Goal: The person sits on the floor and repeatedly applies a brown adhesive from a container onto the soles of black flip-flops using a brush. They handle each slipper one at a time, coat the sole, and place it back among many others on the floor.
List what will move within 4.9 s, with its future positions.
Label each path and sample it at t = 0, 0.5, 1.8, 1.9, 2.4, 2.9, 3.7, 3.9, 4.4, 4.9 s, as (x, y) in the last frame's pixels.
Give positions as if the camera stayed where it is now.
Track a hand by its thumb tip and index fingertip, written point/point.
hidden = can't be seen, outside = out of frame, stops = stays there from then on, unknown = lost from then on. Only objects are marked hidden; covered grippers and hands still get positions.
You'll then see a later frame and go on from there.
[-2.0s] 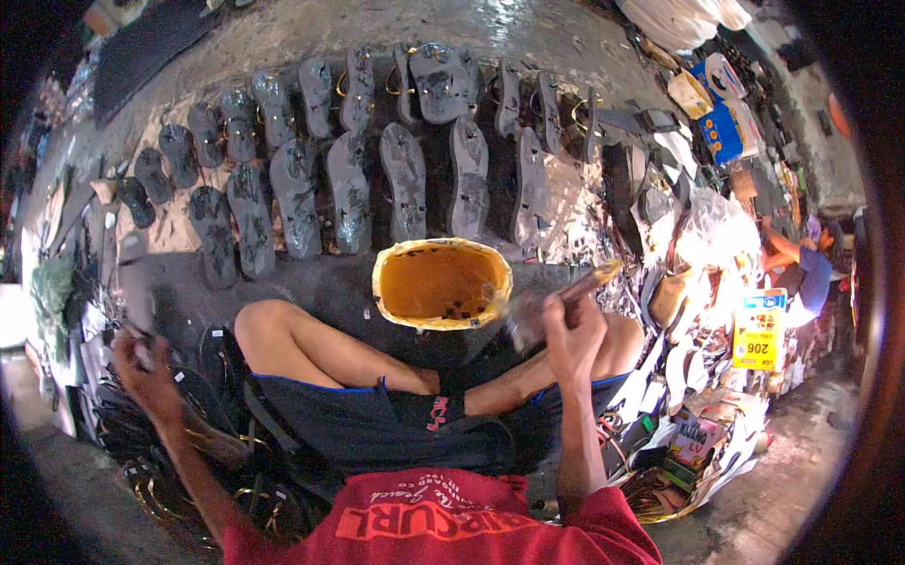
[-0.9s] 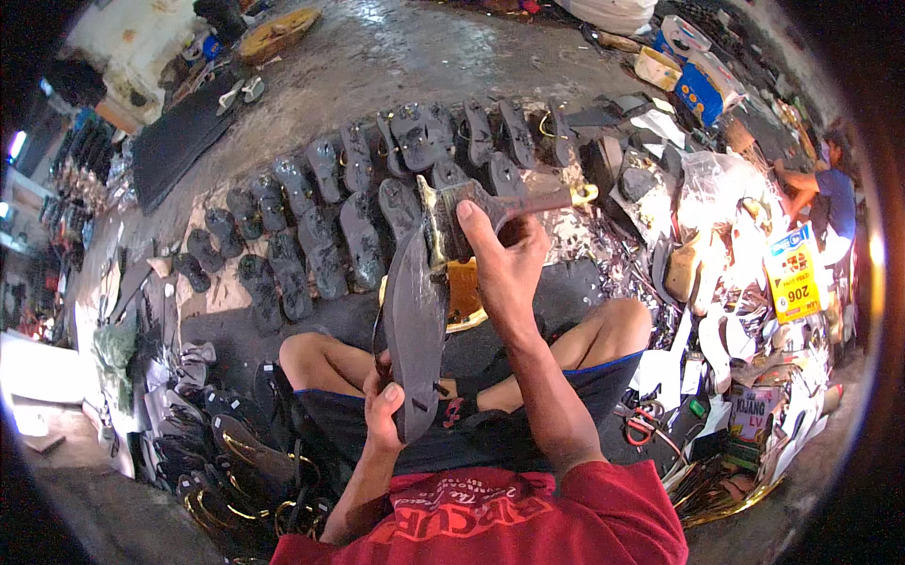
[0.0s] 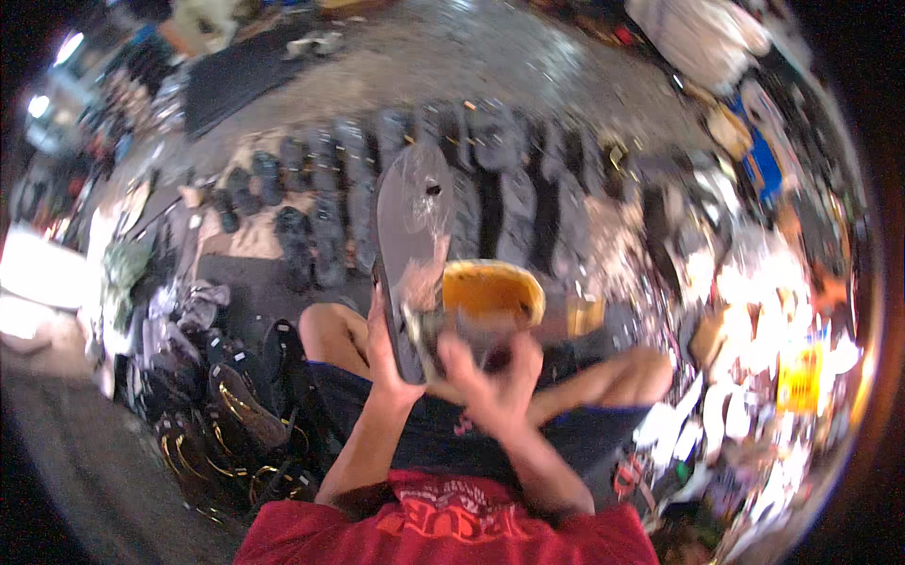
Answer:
wide glue brush with yellow-tipped handle: (495, 332) (600, 315) (551, 357) (598, 332) (563, 255) (533, 323) (676, 365) (694, 382) (663, 328) (527, 307)
black flip-flop: (413, 254) (260, 254) (268, 255) stops
black flip-flop: hidden hidden (334, 336) (344, 319) (447, 333) (421, 285) (561, 167) (628, 215) (625, 237) (625, 237)
black flip-flop: hidden hidden hidden hidden hidden hidden hidden hidden (209, 288) (206, 311)
left hand: (353, 299)/(382, 271) (257, 261)/(259, 261) (329, 379)/(319, 342) (346, 360)/(334, 338) (394, 367)/(440, 338) (366, 326)/(418, 300) (535, 172)/(546, 163) (611, 232)/(619, 229) (342, 222)/(332, 214) (213, 296)/(204, 308)
right hand: (464, 328)/(484, 308) (579, 311)/(590, 304) (561, 339)/(563, 346) (605, 317)/(598, 319) (542, 260)/(549, 256) (499, 324)/(519, 305) (663, 361)/(672, 359) (691, 373)/(695, 370) (633, 325)/(645, 318) (528, 307)/(535, 301)

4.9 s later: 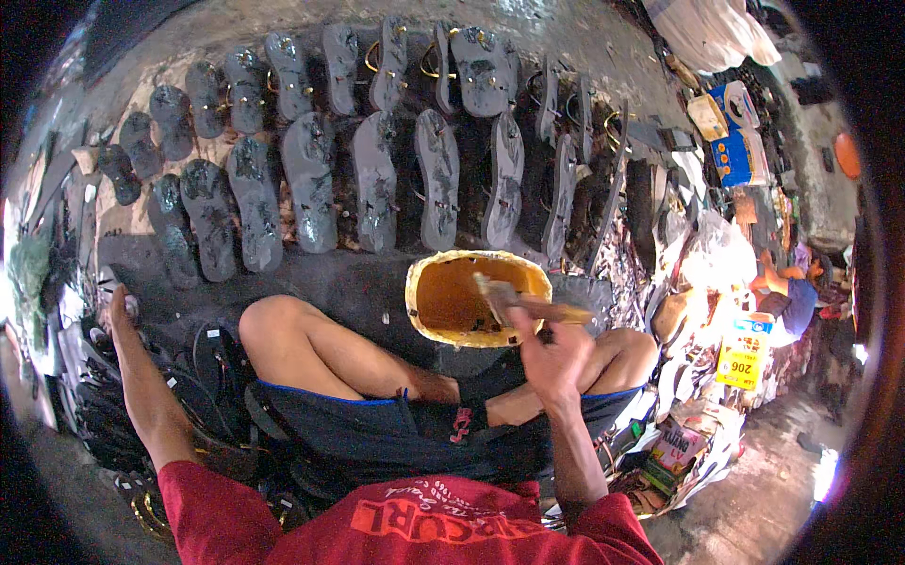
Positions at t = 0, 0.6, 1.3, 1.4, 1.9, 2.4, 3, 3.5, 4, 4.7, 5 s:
wide glue brush with yellow-tipped handle: (526, 305) (555, 350) (622, 289) (578, 367) (513, 385) (518, 393) (590, 275) (535, 295) (595, 304) (615, 286) (647, 287)
black flip-flop: (116, 299) (305, 387) (530, 437) (502, 417) (559, 424) (410, 335) (144, 253) stops
black flip-flop: hidden hidden hidden hidden hidden hidden hidden (96, 354) (106, 357) (389, 337) (447, 363)
left hand: (119, 280)/(113, 296) (292, 441)/(283, 394) (419, 420)/(448, 372) (402, 406)/(427, 356) (412, 405)/(423, 327) (310, 332)/(336, 281) (150, 253)/(152, 252) (123, 352)/(103, 376) (134, 407)/(111, 397) (356, 392)/(396, 355) (402, 430)/(439, 371)
right hand: (529, 306)/(535, 297) (562, 338)/(556, 335) (597, 312)/(593, 283) (549, 372)/(562, 334) (473, 415)/(496, 377) (471, 399)/(489, 370) (583, 276)/(586, 273) (540, 311)/(549, 298) (602, 301)/(600, 297) (612, 291)/(599, 274) (633, 300)/(622, 283)

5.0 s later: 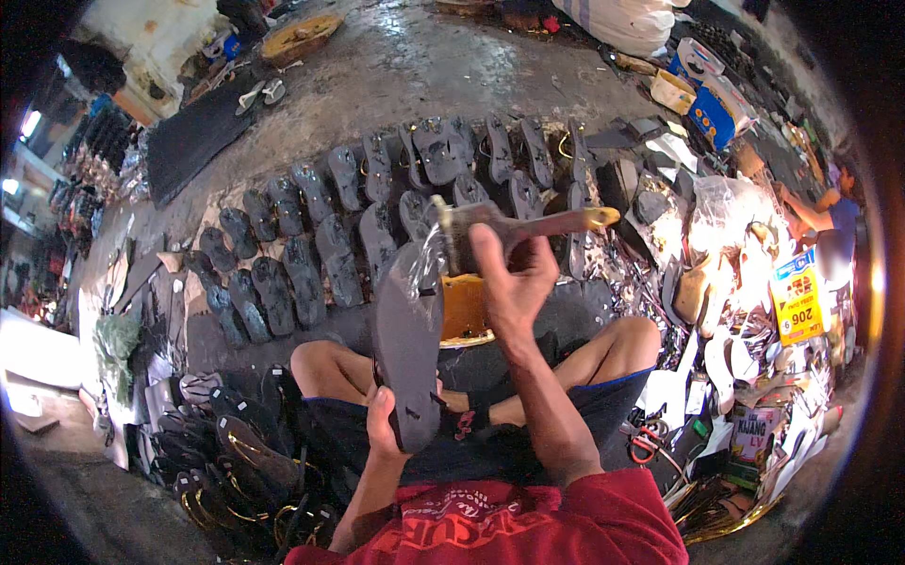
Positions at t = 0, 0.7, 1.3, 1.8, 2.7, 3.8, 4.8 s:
wide glue brush with yellow-tipped handle: (505, 232) (442, 349) (480, 268) (547, 274) (476, 309) (449, 249) (446, 314)
black flip-flop: (410, 343) (379, 289) (364, 291) (194, 326) (207, 336) stops
dark flip-flop with gold straps: (259, 455) (259, 455) (259, 455) (251, 455) (239, 456) (408, 335) (369, 289)
left hand: (369, 383)/(407, 352) (352, 345)/(384, 308) (343, 330)/(375, 304) (188, 335)/(190, 332) (270, 460)/(230, 464) (386, 365)/(409, 341) (341, 331)/(376, 296)
right hand: (482, 241)/(490, 239) (412, 350)/(433, 327) (454, 278)/(471, 268) (527, 274)/(540, 272) (480, 306)/(487, 299) (444, 259)/(459, 247) (410, 343)/(435, 307)

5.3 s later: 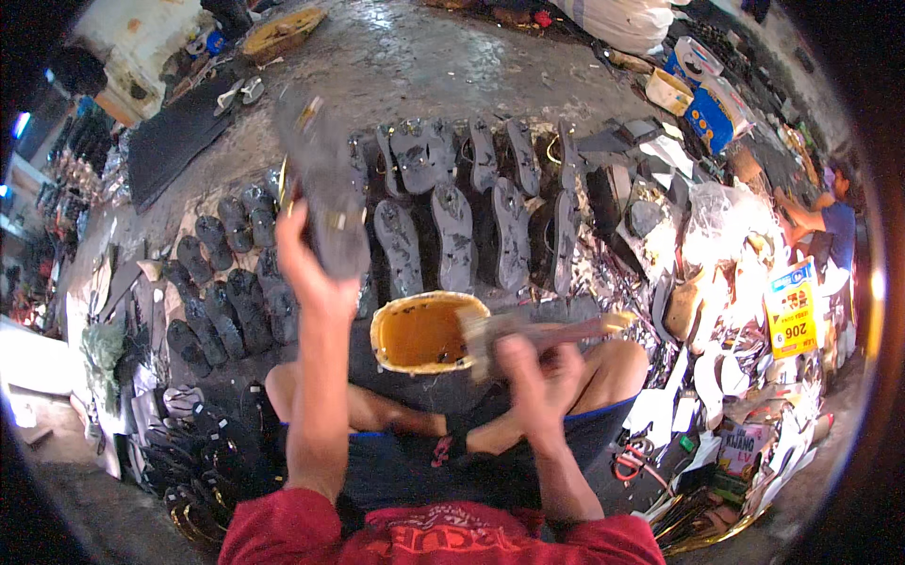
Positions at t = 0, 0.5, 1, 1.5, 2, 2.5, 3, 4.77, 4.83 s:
wide glue brush with yellow-tipped handle: (530, 336) (604, 321) (469, 316) (525, 332) (551, 300) (491, 291) (456, 296) (575, 311) (542, 311)
dark flip-flop with gold straps: (322, 184) (460, 152) stops
black flip-flop: (261, 413) (261, 413) (261, 413) (217, 397) (316, 411) (345, 383) (389, 391) (358, 168) (358, 168)
left hand: (316, 197)/(331, 178) (448, 169)/(458, 166) (276, 439)/(242, 418) (251, 403)/(219, 391) (323, 446)/(304, 422) (332, 415)/(354, 389) (352, 420)/(389, 382) (298, 359)/(284, 348) (265, 400)/(241, 397)
right hand: (509, 351)/(517, 340) (593, 312)/(599, 320) (468, 325)/(477, 316) (519, 321)/(527, 313) (563, 293)/(552, 290) (472, 301)/(473, 289) (431, 308)/(446, 297) (572, 307)/(584, 301) (539, 320)/(551, 312)

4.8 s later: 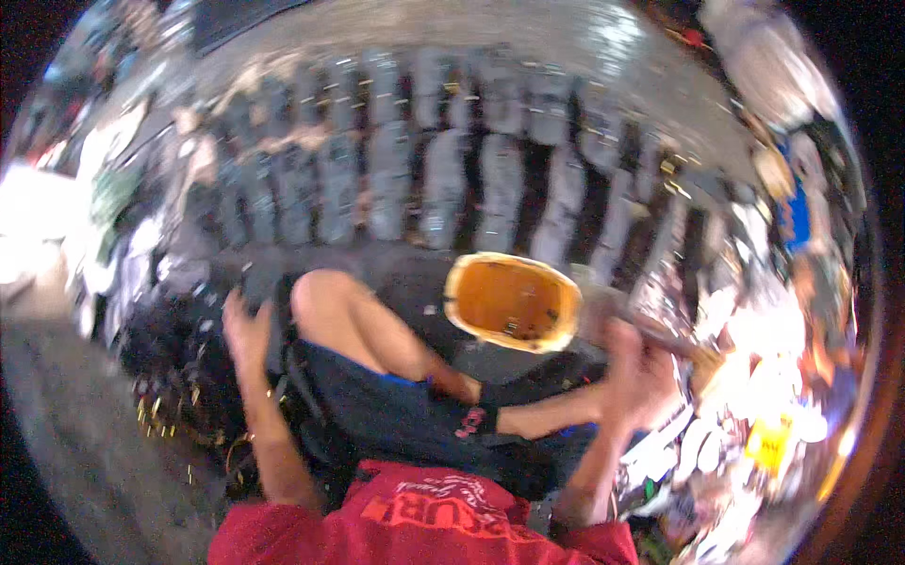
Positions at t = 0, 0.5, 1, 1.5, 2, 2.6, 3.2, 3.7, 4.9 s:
wide glue brush with yellow-tipped handle: (629, 322) (619, 302) (623, 304) (542, 323) (506, 349) (530, 347) (626, 302) (551, 287) (531, 258)
black flip-flop: hidden (194, 316) (355, 295) (428, 303) (427, 261) (314, 134) (439, 73) stops
dark flip-flop with gold straps: hidden hidden hidden hidden hidden hidden hidden (292, 378) (432, 337)
left hand: (276, 294)/(247, 282) (247, 344)/(222, 315) (326, 326)/(355, 309) (375, 356)/(425, 320) (356, 319)/(419, 289) (262, 164)/(316, 133) (384, 131)/(388, 121) (318, 401)/(298, 388) (404, 359)/(431, 335)
right hand: (626, 331)/(634, 326) (620, 303)/(620, 299) (616, 312)/(619, 295) (509, 301)/(527, 281) (447, 364)/(485, 340) (487, 349)/(501, 326) (631, 297)/(620, 293) (548, 293)/(559, 288) (492, 270)/(518, 252)

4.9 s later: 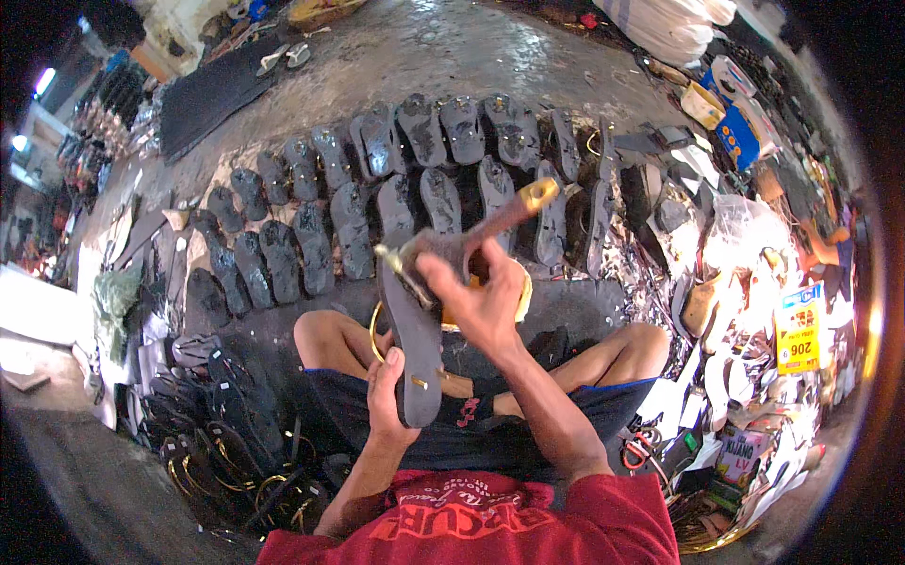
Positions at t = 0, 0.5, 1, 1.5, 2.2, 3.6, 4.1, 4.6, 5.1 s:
wide glue brush with yellow-tipped handle: (460, 246) (506, 234) (484, 293) (574, 309) (643, 278) (588, 278) (496, 261) (536, 216) (499, 290)
dark flip-flop with gold straps: (412, 336) (432, 321) (384, 269) (472, 122) hidden (562, 137) stops
dark flip-flop with gold straps: hidden hidden hidden hidden hidden (366, 378) (407, 329) (442, 334) (400, 272)
left hand: (392, 356)/(413, 339) (405, 354)/(432, 325) (349, 316)/(391, 280) (420, 164)/(422, 136) (506, 290)/(515, 275) (363, 426)/(352, 409) (377, 360)/(415, 339) (397, 364)/(425, 331) (377, 338)/(389, 289)
right hand: (432, 262)/(449, 245) (469, 241)/(486, 242) (430, 320)/(462, 296) (550, 312)/(559, 303) (633, 293)/(651, 273) (611, 267)/(593, 261) (481, 252)/(493, 241) (498, 233)/(513, 232) (439, 337)/(467, 309)

